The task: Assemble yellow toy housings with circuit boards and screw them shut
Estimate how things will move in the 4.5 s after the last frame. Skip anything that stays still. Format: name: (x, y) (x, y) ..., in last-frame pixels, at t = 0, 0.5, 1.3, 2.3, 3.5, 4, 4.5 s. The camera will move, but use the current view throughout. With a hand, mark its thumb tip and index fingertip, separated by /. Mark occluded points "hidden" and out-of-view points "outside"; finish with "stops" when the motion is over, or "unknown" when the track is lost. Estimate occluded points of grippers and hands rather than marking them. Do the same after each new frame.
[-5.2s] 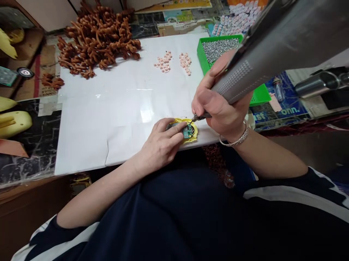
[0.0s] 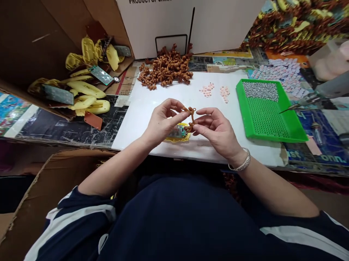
brown plastic antler piece: (191, 120) (200, 123) (193, 127) (196, 132) hidden hidden hidden
yellow toy housing shell: (112, 57) (112, 57) (112, 57) (112, 57) (112, 57) (113, 56) (105, 50)
left hand: (191, 114)/(183, 111) (188, 128)/(190, 119) (183, 137)/(182, 134) (183, 137)/(182, 135) unknown
right hand: (192, 126)/(195, 115) (204, 127)/(203, 123) (189, 134)/(195, 134) (190, 123)/(190, 124) (193, 122)/(194, 119) (189, 123)/(188, 126) (191, 121)/(189, 126)

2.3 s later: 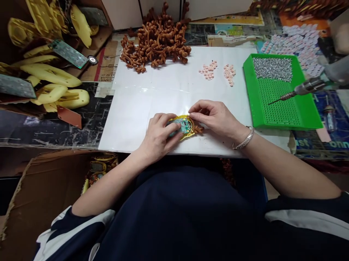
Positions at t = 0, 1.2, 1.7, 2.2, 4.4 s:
yellow toy housing shell: (81, 25) (81, 25) (79, 22) (67, 14) hidden
right hand: (190, 114)/(189, 115) (194, 113)/(195, 109) (189, 113)/(187, 117) (191, 112)/(188, 118) (190, 104)/(181, 102)

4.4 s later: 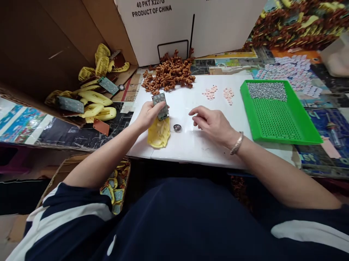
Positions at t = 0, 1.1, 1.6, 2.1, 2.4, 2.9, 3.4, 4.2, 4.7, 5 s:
yellow toy housing shell: hidden hidden (176, 142) (174, 141) (175, 141) (185, 144) stops
green circuit board: hidden hidden (167, 124) (164, 130) (165, 128) (192, 128) (201, 127) (203, 126) (203, 130) (200, 134)
small round black speaker: (177, 128) (195, 139) (184, 149) (187, 149) (187, 148) (189, 147) (190, 148) (193, 143) (193, 146) (191, 148)
right hand: (193, 119)/(186, 118) (196, 138)/(193, 137) (187, 146)/(184, 148) (189, 147)/(187, 150) (187, 147)/(186, 150) (193, 133)/(193, 135) (199, 133)/(202, 135) (199, 132)/(204, 136) (201, 136)/(204, 137) (198, 140)/(203, 142)

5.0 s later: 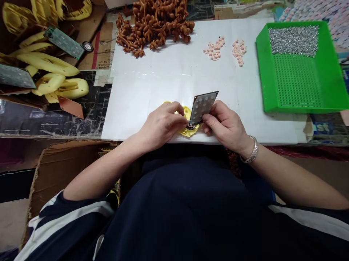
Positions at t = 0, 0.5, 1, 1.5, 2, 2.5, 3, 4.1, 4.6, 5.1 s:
yellow toy housing shell: (185, 121) (185, 123) (185, 124) (183, 122) (181, 118) (182, 118) (181, 118) (180, 121) (175, 119) (175, 122)
green circuit board: (203, 107) (201, 113) (204, 112) (197, 121) (200, 106) (198, 108) (198, 106) (185, 108) (176, 116) (178, 120)
left hand: (186, 123)/(186, 127) (184, 125)/(185, 130) (186, 126)/(185, 129) (184, 128)/(186, 131) (185, 122)/(187, 124) (185, 122)/(186, 124) (185, 123)/(186, 125) (183, 128)/(182, 118) (177, 134)/(169, 91) (178, 133)/(166, 96)
right hand: (199, 116)/(205, 118) (200, 120)/(204, 122) (198, 121)/(205, 122) (197, 127)/(199, 129) (195, 114)/(204, 117) (198, 115)/(201, 117) (197, 114)/(195, 115) (189, 114)/(193, 116) (184, 114)/(179, 110) (184, 113)/(177, 114)

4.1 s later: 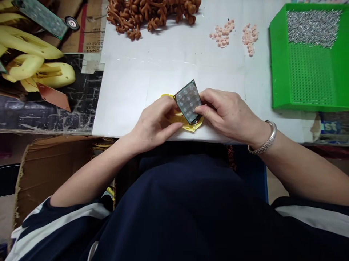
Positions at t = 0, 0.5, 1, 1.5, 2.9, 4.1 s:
green circuit board: (189, 102) (178, 110) (180, 116) stops
left hand: (185, 124)/(185, 113) (178, 131)/(171, 80) (180, 130)/(168, 86) stops
right hand: (192, 108)/(197, 111) (187, 109)/(181, 104) (187, 108)/(179, 109) (185, 122)/(179, 111) stops

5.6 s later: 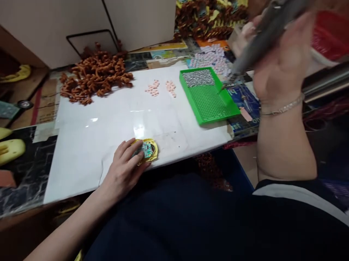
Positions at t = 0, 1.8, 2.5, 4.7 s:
gray electric screwdriver: (266, 36) (190, 100) hidden (167, 121)
yellow toy housing shell: (143, 151) (159, 143) (156, 144) (158, 141)
green circuit board: (143, 150) (159, 142) stops
small round black speaker: (152, 149) (167, 141) (167, 141) (169, 138)
left hand: (145, 159)/(148, 156) (159, 152)/(162, 152) (158, 151)/(162, 151) (142, 131)/(144, 128)
right hand: (202, 82)/(202, 61) (198, 81)/(191, 79) unknown

